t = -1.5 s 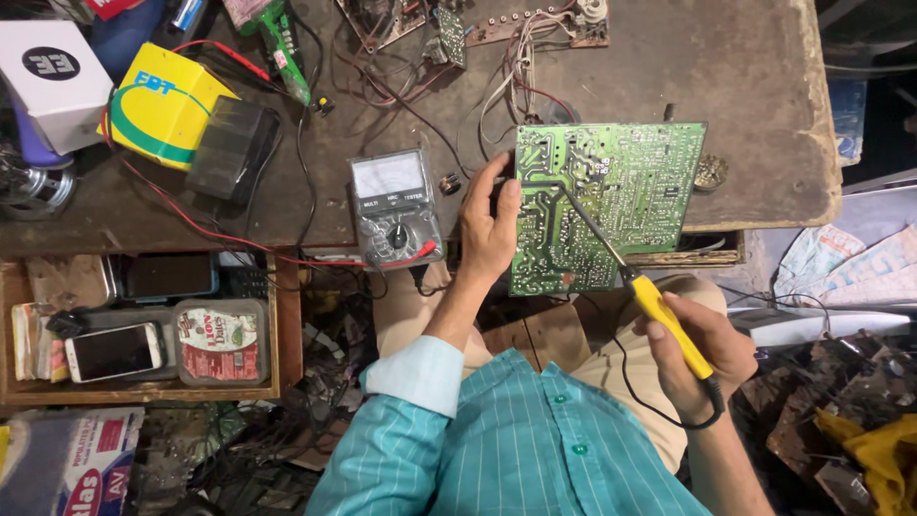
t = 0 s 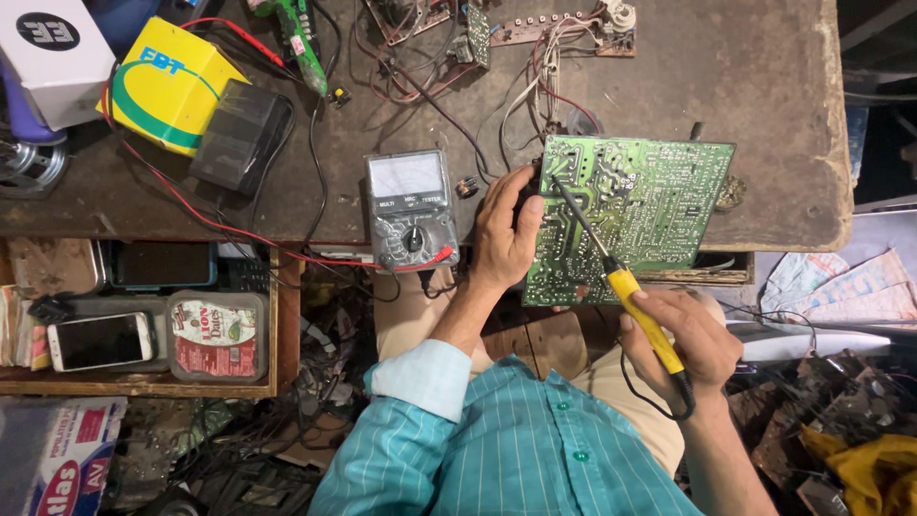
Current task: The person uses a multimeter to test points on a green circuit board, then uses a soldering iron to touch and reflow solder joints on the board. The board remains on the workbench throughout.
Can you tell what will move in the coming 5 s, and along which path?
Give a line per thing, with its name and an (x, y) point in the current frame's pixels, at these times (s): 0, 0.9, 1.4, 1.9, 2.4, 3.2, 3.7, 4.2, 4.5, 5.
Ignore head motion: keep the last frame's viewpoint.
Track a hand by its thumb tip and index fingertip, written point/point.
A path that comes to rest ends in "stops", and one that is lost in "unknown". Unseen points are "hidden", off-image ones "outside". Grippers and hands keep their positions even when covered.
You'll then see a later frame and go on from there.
yellow-handled soldering iron: (622, 281) (625, 278) (624, 276) (624, 277) (622, 276) (623, 275) (628, 273) (623, 267) stops
right hand: (628, 312)/(641, 293) (635, 309)/(647, 290) (633, 308)/(647, 289) (634, 308)/(646, 289) (633, 308)/(644, 292) (632, 307)/(644, 288) (639, 303)/(652, 286) (632, 295)/(644, 278) (633, 294)/(648, 277) (637, 292)/(651, 275)

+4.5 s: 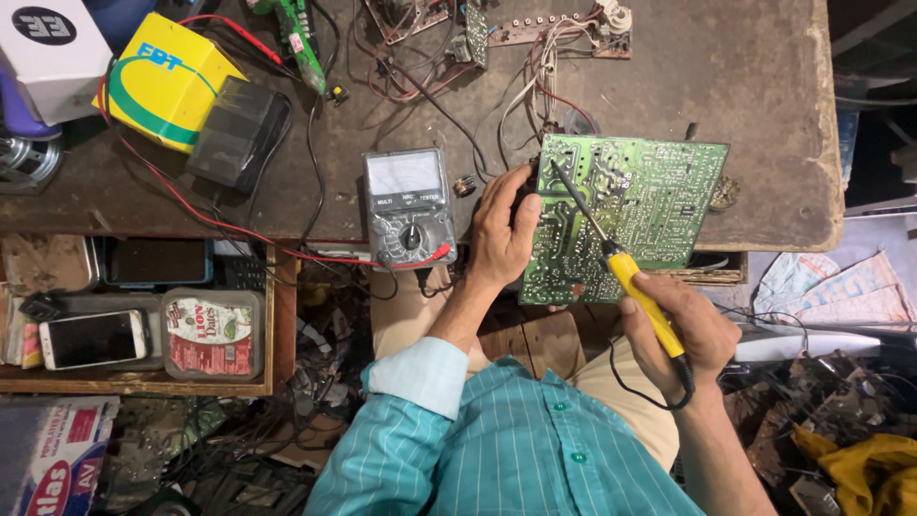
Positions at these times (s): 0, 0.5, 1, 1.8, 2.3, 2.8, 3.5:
yellow-handled soldering iron: (622, 267) (624, 262) (628, 258) (781, 286) (639, 312) (640, 294) (642, 297)
right hand: (632, 294)/(646, 277) (635, 292)/(649, 274) (643, 288)/(656, 270) (788, 306)/(799, 296) (645, 340)/(660, 324) (643, 318)/(659, 304) (643, 323)/(658, 307)

